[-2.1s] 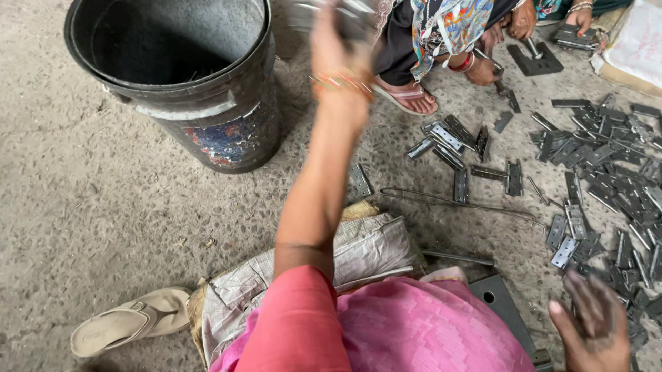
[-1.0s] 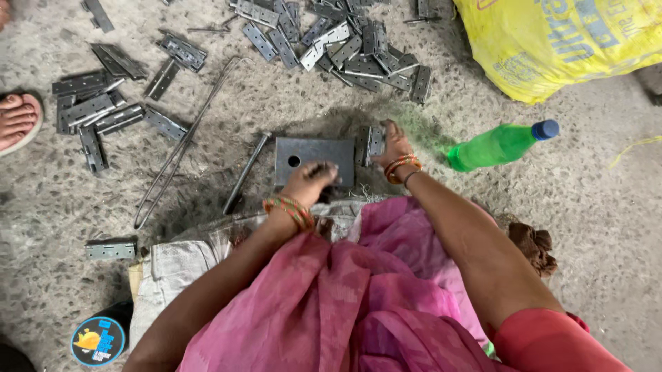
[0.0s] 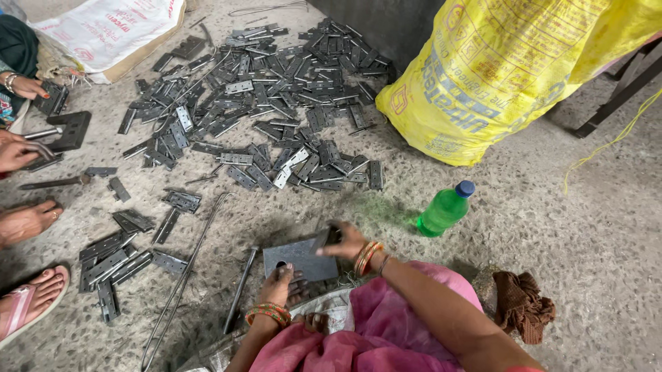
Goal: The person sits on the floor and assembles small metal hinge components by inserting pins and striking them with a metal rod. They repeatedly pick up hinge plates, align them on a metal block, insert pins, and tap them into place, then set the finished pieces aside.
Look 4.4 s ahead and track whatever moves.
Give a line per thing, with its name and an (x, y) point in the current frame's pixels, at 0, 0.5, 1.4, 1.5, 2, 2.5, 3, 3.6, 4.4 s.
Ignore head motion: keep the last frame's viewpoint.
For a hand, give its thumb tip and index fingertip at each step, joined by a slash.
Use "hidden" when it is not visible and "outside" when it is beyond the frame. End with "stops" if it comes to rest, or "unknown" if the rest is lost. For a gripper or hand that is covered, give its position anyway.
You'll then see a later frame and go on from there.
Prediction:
stack of steel hinges: (331, 240) (302, 289) outside outside hidden hidden hidden hidden hidden
long metal wire hook: (186, 277) (186, 277) (186, 277) (186, 277) (186, 277) (186, 277) (186, 277) (193, 256) (195, 247)
left hand: (289, 267)/(295, 269) (301, 285)/(295, 280) outside outside outside (263, 259)/(256, 243) (321, 295)/(319, 286) (165, 325)/(148, 318) (163, 316)/(154, 309)
right hand: (318, 255)/(329, 222) (309, 317)/(297, 255) (346, 239)/(344, 232) (346, 235)/(347, 228) (343, 237)/(344, 229) (337, 261)/(339, 248) (334, 264)/(335, 250) (333, 253)/(334, 243) (355, 245)/(350, 228)

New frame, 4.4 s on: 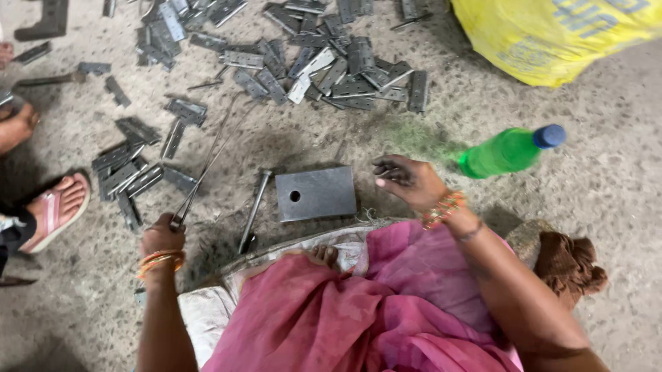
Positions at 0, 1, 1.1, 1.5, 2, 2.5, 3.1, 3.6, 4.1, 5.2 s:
long metal wire hook: (206, 165) (211, 116) (224, 100) (317, 50) (335, 51) (349, 52) (308, 109) (346, 3) (316, 145) (316, 169)
cluster of loose steel hinges: (354, 60) (354, 60) (354, 60) (354, 60) (354, 60) (362, 61) (339, 119) (340, 130) (337, 120) (340, 121)
left hand: (185, 226)/(176, 219) (188, 199)/(170, 157) (194, 173)/(178, 126) (291, 103)/(289, 68) (375, 25)/outside (311, 112)/(312, 82) (284, 163)/(276, 128) (340, 47)/(333, 20) (291, 201)/(285, 172) (302, 216)/(292, 187)
right hand: (378, 184)/(376, 163) (569, 248)/(591, 242) (539, 231)/(563, 232) (542, 240)/(565, 244) (547, 256)/(567, 262) (536, 238)/(559, 243) (539, 246)/(560, 252) (546, 253)/(566, 256) (536, 237)/(552, 246) (537, 238)/(555, 248)

